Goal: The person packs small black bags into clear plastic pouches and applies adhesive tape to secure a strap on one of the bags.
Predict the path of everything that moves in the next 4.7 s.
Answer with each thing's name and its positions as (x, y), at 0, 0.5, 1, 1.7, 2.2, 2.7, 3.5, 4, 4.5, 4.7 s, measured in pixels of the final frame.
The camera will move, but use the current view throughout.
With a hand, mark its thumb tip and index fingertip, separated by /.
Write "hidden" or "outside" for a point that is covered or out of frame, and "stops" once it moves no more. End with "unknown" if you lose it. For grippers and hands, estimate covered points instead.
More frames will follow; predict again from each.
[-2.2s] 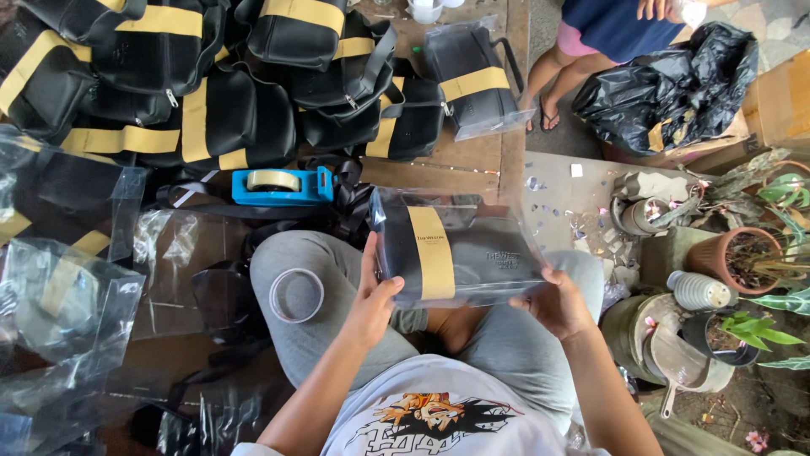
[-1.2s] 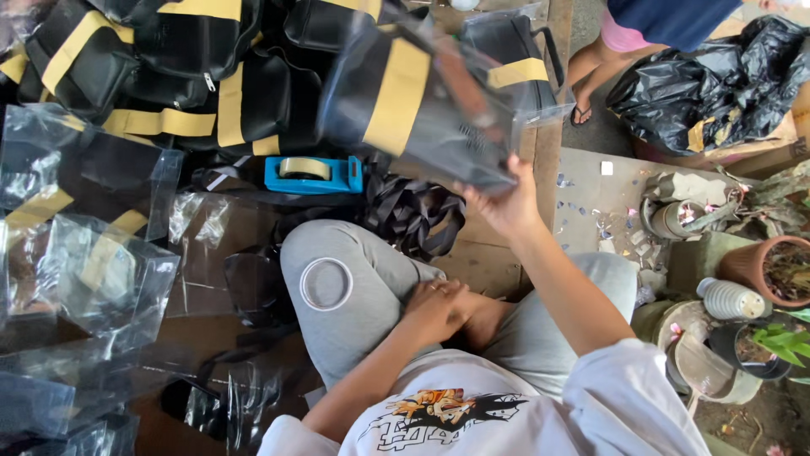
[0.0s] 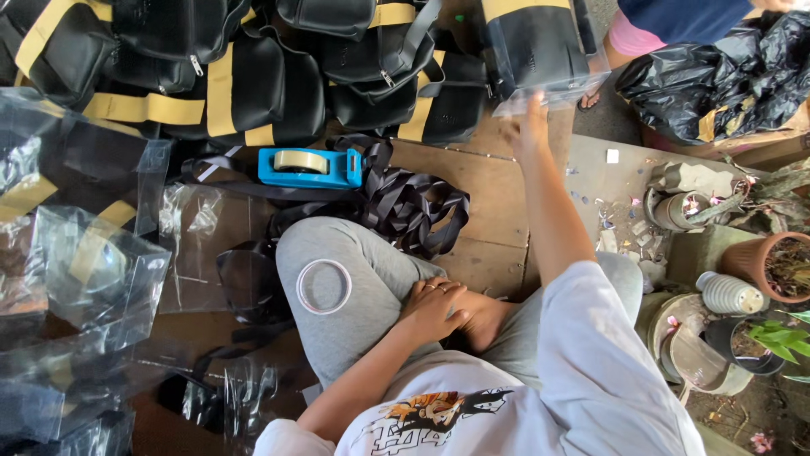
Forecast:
black bag in clear plastic pouch: (538, 44) (548, 59) stops
black bag with yellow paper band: (442, 101) (442, 101) (442, 101) (444, 85) (480, 170) (333, 257) (511, 218) (508, 221) (487, 228) (486, 232)
bunch of black ribbon straps: (411, 205) (396, 215) (438, 250) (438, 250) (438, 250) (400, 204) (406, 240) stops
left hand: (465, 312)/(466, 286) (460, 306)/(466, 294) (448, 164)/(457, 170) (429, 112)/(439, 125) (481, 259)/(485, 252) (412, 267)/(420, 259) (474, 290)/(463, 264) (478, 275)/(433, 258) (460, 259)/(447, 240) (463, 262)/(453, 245)
right hand: (540, 91)/(544, 108) (426, 271)/(414, 261) (490, 339)/(490, 309) (529, 357)/(524, 339) (493, 248)/(507, 239) (441, 241)/(432, 214) (589, 275)/(596, 259) (568, 273)/(566, 262) (567, 281)/(572, 259) (572, 287)/(560, 269)

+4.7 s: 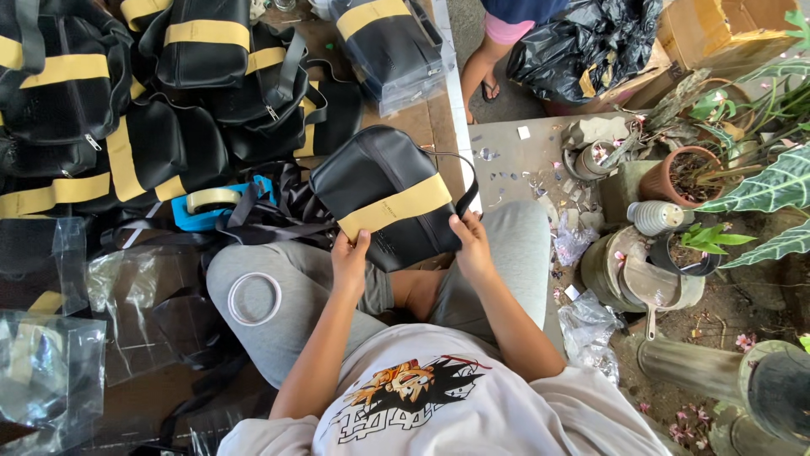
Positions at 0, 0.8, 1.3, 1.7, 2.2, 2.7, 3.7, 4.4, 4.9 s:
black bag with yellow paper band: (385, 196) (434, 285) (429, 378) (429, 374) (433, 371) (447, 365) (456, 376) (458, 377) (450, 372)
left hand: (369, 225)/(360, 216) (379, 297)/(385, 288) (393, 345)/(423, 310) (407, 348)/(423, 304) (412, 337)/(421, 303) (368, 316)/(400, 312) (406, 355)/(419, 335) (434, 361)/(437, 345) (378, 352)/(427, 354)
right hand: (456, 211)/(444, 202) (492, 300)/(482, 301) (477, 345)/(485, 345) (467, 346)/(481, 351) (466, 335)/(479, 345) (470, 327)/(476, 332) (463, 334)/(463, 333) (464, 345)/(441, 355) (448, 340)/(433, 352)

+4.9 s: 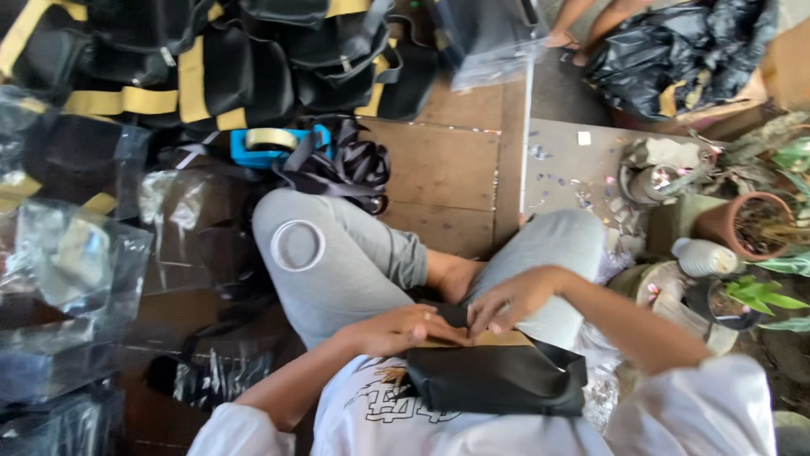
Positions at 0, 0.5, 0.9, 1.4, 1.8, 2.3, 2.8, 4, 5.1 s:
black bag with yellow paper band: (491, 367) (437, 339) (415, 314) (402, 305) (402, 305) (405, 304) (406, 306) (448, 325) (460, 168)
left hand: (425, 330)/(469, 344) (380, 293)/(434, 324) (369, 271)/(417, 307) (369, 259)/(417, 301) (377, 260)/(422, 299) (380, 259)/(421, 300) (393, 262)/(422, 296) (441, 308)/(459, 288) (440, 194)/(417, 191)
right hand: (490, 335)/(469, 341) (313, 129)/(300, 125) (335, 179)/(332, 177) (285, 127)/(305, 141) (287, 122)/(307, 134) (323, 136)/(330, 135) (333, 127)/(326, 117) (561, 276)/(555, 244) (473, 191)/(536, 164)

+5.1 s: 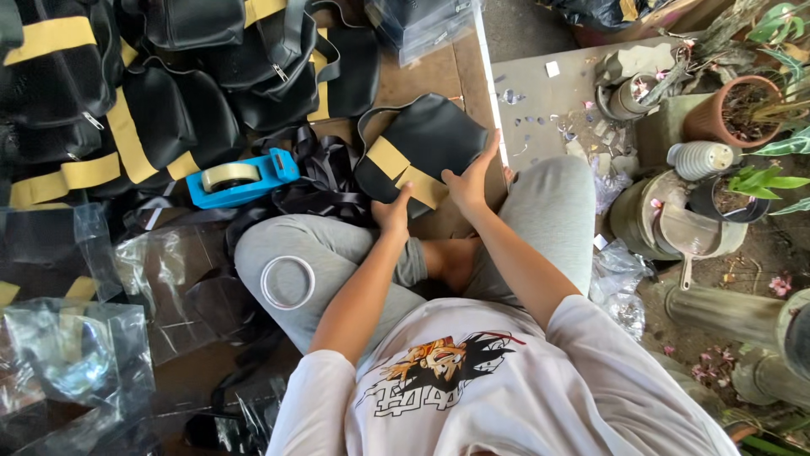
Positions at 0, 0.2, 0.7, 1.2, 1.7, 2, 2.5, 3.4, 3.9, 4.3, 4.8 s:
black bag with yellow paper band: (424, 149) (421, 155) (431, 163) (430, 165) (434, 164) (439, 165) (438, 162) (431, 161) stops
left hand: (412, 181)/(389, 183) (409, 182)/(386, 183) (403, 192)/(388, 188) (408, 189)/(361, 182) (412, 201)/(405, 179) (413, 200)/(404, 178) (414, 197)/(402, 175) (412, 195)/(397, 163) (408, 199)/(400, 160) (406, 198)/(402, 156) (403, 197)/(398, 153)
right hand: (443, 171)/(500, 126) (437, 183)/(495, 143) (395, 196)/(389, 163) (414, 193)/(396, 170) (409, 193)/(396, 164) (413, 179)/(408, 160) (415, 174)/(412, 179) (420, 181)/(432, 157) (422, 181)/(435, 154) (421, 183)/(433, 153) (423, 174)/(434, 142)

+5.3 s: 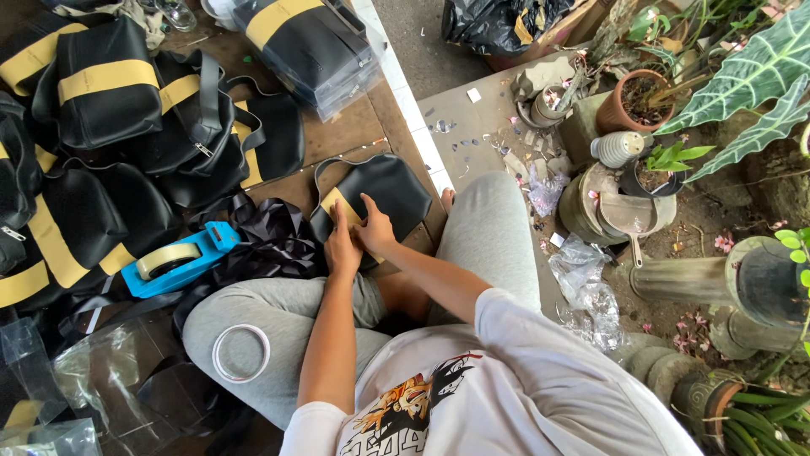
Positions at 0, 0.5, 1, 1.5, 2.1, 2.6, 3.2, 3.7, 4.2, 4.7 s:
black bag with yellow paper band: (373, 203) (374, 203) (372, 202) (368, 205) (369, 206) (365, 202) (360, 207) (351, 184) (353, 211) (345, 211)
left hand: (355, 235)/(333, 199) (353, 232)/(329, 200) (355, 238)/(329, 203) (350, 233)/(329, 200) (347, 240)/(338, 211) (349, 240)/(336, 215) (335, 240)/(304, 209) (307, 222)/(318, 209) (315, 231)/(295, 233) (305, 223)/(280, 208)
right hand: (354, 226)/(362, 194) (352, 228)/(359, 198) (363, 212)/(381, 187) (356, 227)/(367, 194) (353, 226)/(361, 185) (375, 239)/(363, 196) (404, 197)/(411, 189) (372, 241)/(378, 210) (375, 216)/(385, 198) (385, 191)/(380, 155)

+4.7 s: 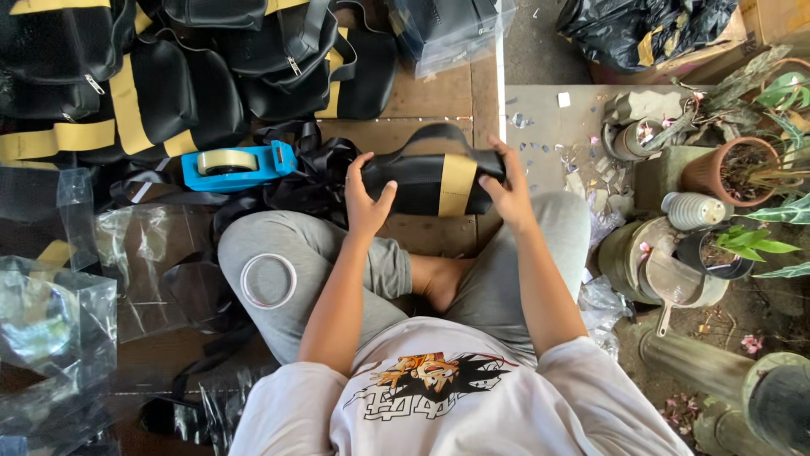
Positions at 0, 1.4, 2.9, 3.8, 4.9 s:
black bag with yellow paper band: (433, 181) (435, 194) (421, 182) (413, 189) (408, 188)
left hand: (389, 178)/(370, 154) (411, 181)/(365, 188) (390, 184)/(355, 174) (379, 183)/(335, 174) (390, 174)/(341, 170)
right hand: (482, 175)/(492, 136) (475, 193)/(503, 170) (393, 223)/(415, 181) (503, 168)/(472, 154) (454, 203)/(464, 184)

